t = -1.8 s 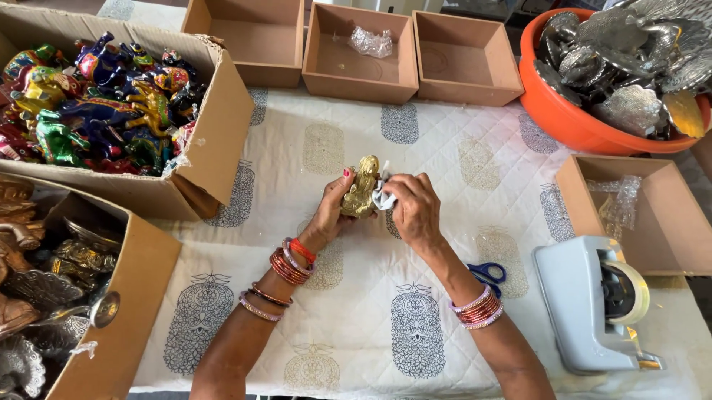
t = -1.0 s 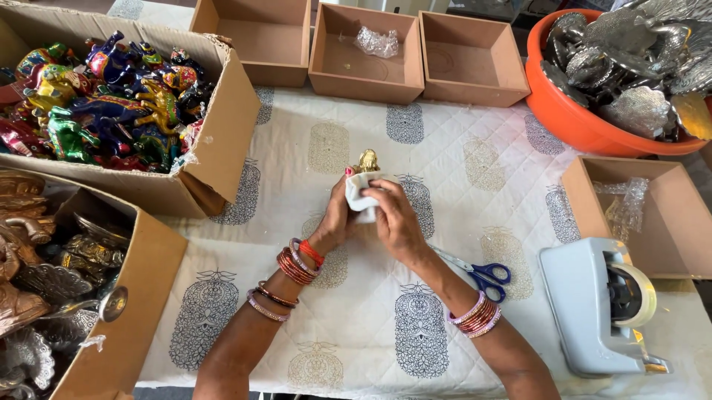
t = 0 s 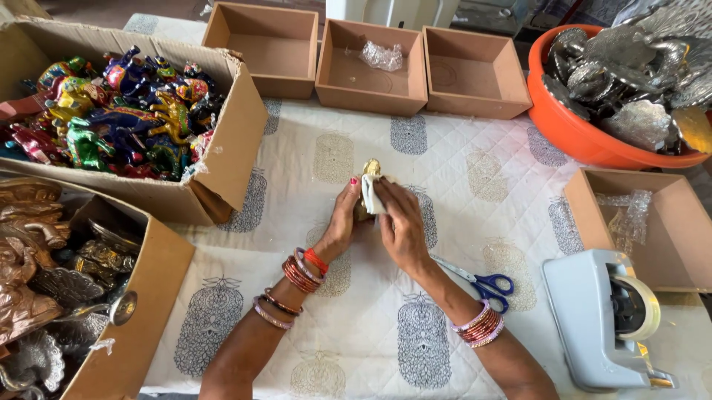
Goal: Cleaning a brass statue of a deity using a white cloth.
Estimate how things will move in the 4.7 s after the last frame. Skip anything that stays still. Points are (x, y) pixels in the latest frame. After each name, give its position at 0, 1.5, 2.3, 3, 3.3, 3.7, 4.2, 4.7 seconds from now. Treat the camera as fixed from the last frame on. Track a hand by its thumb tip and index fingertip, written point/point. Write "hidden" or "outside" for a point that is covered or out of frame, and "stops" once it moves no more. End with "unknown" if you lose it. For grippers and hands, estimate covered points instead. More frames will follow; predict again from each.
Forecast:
brass deity statue: (367, 189) (353, 178) (360, 174) (360, 174) (360, 177) (361, 183) (360, 186) (371, 193)
white cloth: (372, 196) (372, 194) (359, 205) (366, 201) (389, 193) (388, 191) (384, 196) (387, 206)
left hand: (355, 180)/(374, 185) (339, 171)/(367, 170) (341, 173)/(375, 189) (343, 172)/(377, 174) (343, 174)/(368, 166) (353, 175)/(367, 178) (356, 181)/(370, 180) (366, 181)/(373, 188)
right hand: (381, 206)/(378, 183) (391, 208)/(377, 187) (369, 222)/(352, 208) (378, 209)/(365, 194) (405, 199)/(395, 179) (396, 199)/(387, 183) (399, 199)/(387, 187) (393, 204)/(386, 195)

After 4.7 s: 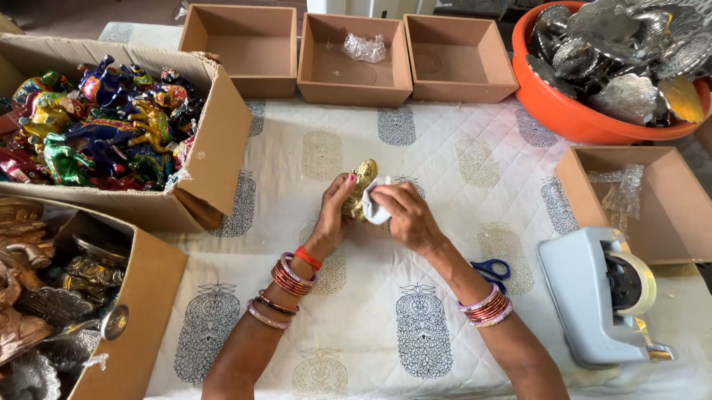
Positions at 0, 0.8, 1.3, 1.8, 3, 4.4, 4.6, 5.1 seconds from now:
brass deity statue: (358, 190) (365, 191) (350, 191) (338, 182) (352, 183) (353, 188) (352, 180) (346, 179)
white cloth: (375, 202) (395, 201) (373, 205) (346, 210) (355, 207) (375, 202) (353, 214) (352, 208)
left hand: (352, 179)/(360, 185) (347, 175)/(369, 177) (337, 171)/(358, 182) (329, 171)/(356, 177) (340, 185)/(362, 187) (344, 184)/(356, 168) (342, 182)/(358, 170) (330, 178)/(347, 179)
right hand: (381, 200)/(373, 191) (400, 190)/(389, 189) (385, 204)/(371, 188) (359, 221)/(346, 201) (361, 219)/(347, 207) (383, 201)/(373, 190) (357, 224)/(344, 219) (366, 221)/(352, 207)

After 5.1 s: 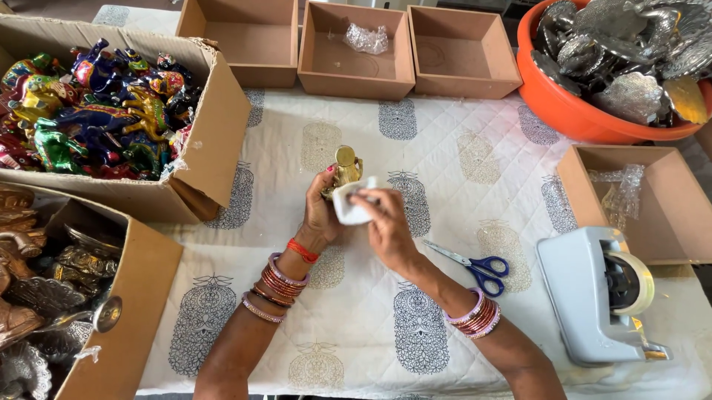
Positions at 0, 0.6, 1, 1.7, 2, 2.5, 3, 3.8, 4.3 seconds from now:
brass deity statue: (346, 172) (354, 181) (354, 181) (359, 182) (344, 170) (341, 182) (343, 171) (360, 193) (354, 195)
white cloth: (352, 202) (378, 178) (382, 186) (387, 188) (366, 195) (363, 193) (347, 198) (382, 175) (369, 189)
left hand: (330, 171)/(347, 173) (341, 169)/(353, 165) (347, 171)/(356, 166) (346, 172)/(354, 166) (335, 165)/(347, 166) (332, 164)/(358, 153) (329, 166)/(366, 159) (335, 169)/(375, 178) (341, 170)/(372, 181)
right hand: (366, 215)/(353, 201) (395, 192)/(385, 169) (388, 188)/(381, 173) (389, 193)/(379, 180) (375, 203)/(367, 192) (375, 196)/(365, 184) (364, 205)/(348, 196) (402, 184)/(389, 163) (379, 198)/(373, 184)

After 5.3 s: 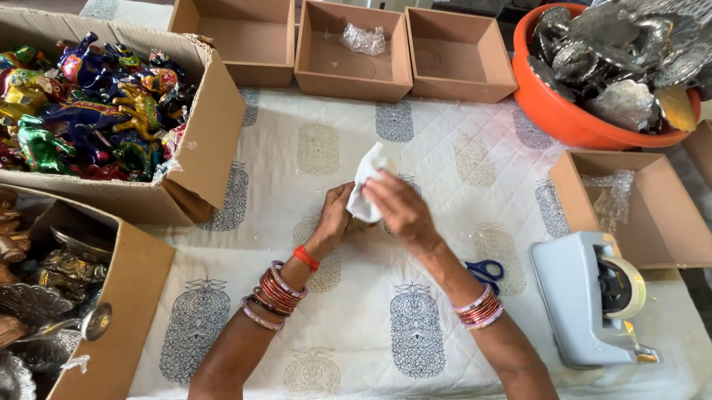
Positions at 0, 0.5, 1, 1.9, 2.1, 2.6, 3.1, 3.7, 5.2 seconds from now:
brass deity statue: (357, 221) (350, 202) (353, 193) (330, 184) (338, 183) (331, 176) (334, 171) (342, 179) (344, 187)
white cloth: (367, 187) (364, 185) (381, 183) (369, 188) (381, 175) (350, 191) (345, 198) (335, 219) (378, 201)
left hand: (351, 183)/(367, 192) (342, 173)/(362, 185) (333, 166)/(362, 176) (310, 162)/(340, 167) (311, 163)/(344, 165) (318, 170)/(352, 173) (323, 169)/(358, 178) (317, 168)/(362, 178) (333, 170)/(347, 164)
right hand: (370, 199)/(362, 193) (375, 202)/(366, 190) (388, 195)/(385, 192) (381, 197)/(372, 191) (393, 189)/(388, 169) (364, 199)/(352, 189) (359, 205)/(342, 199) (350, 233)/(329, 223) (387, 197)/(376, 184)

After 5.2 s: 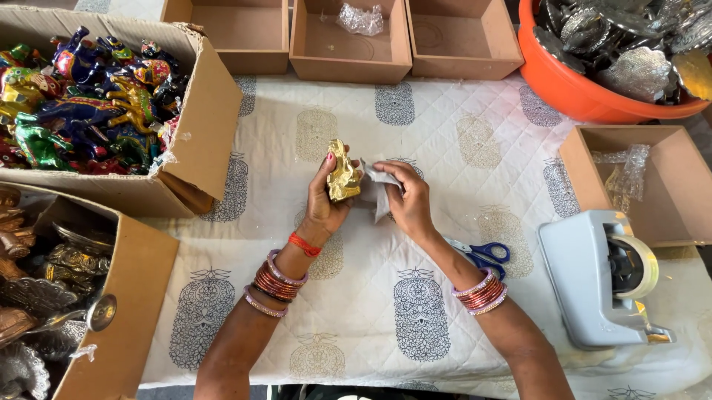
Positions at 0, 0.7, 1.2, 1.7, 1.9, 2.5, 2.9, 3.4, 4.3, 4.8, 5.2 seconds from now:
brass deity statue: (343, 173) (356, 186) (361, 180) (360, 172) (348, 172) (355, 167) (353, 176) (356, 181) (363, 176) (353, 167) (354, 167)
white cloth: (378, 187) (366, 175) (354, 193) (347, 190) (347, 192) (347, 185) (351, 180) (382, 171) (366, 189) (350, 191) (350, 192)
left hand: (330, 156)/(345, 150) (341, 166)/(367, 172) (342, 171)/(359, 177) (334, 172)/(355, 169) (330, 174)/(353, 166) (332, 167)/(356, 163) (337, 169)/(362, 166) (340, 167)/(359, 164) (345, 175)/(364, 175) (314, 165)/(358, 175) (333, 163)/(352, 164)
right hand: (387, 182)/(375, 169) (378, 185)/(366, 165) (367, 195)/(352, 179) (364, 203)/(342, 187) (359, 206)/(342, 190) (367, 199)/(345, 191) (382, 187)/(373, 161) (397, 181)/(390, 147) (370, 199)/(344, 195) (354, 212)/(327, 200) (371, 200)/(352, 178)

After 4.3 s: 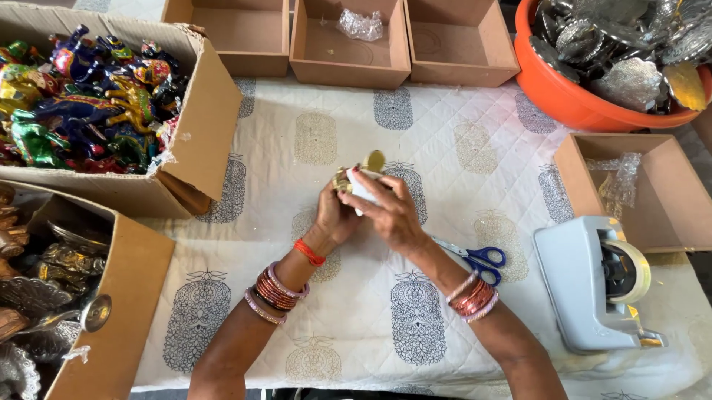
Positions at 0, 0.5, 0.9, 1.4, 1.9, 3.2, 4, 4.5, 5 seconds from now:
brass deity statue: (359, 174) (351, 164) (352, 165) (365, 163) (364, 159) (358, 168) (391, 191) stops
white cloth: (363, 187) (347, 189) (347, 190) (355, 187) (356, 181) (350, 211) (385, 234) stops
left hand: (342, 173)/(361, 173) (311, 162)/(356, 173) (331, 160)/(350, 162) (339, 159)/(361, 154) (329, 156)/(354, 161) (326, 154)/(362, 158) (391, 214)/(393, 184) (393, 214)/(395, 182) (394, 209)/(390, 178)
right hand: (367, 197)/(342, 193) (351, 209)/(325, 197) (368, 198)/(350, 175) (375, 189)/(359, 172) (380, 186)/(363, 170) (363, 218)/(347, 211) (442, 91)/(451, 85) (418, 91)/(418, 88) (425, 94)/(441, 89)

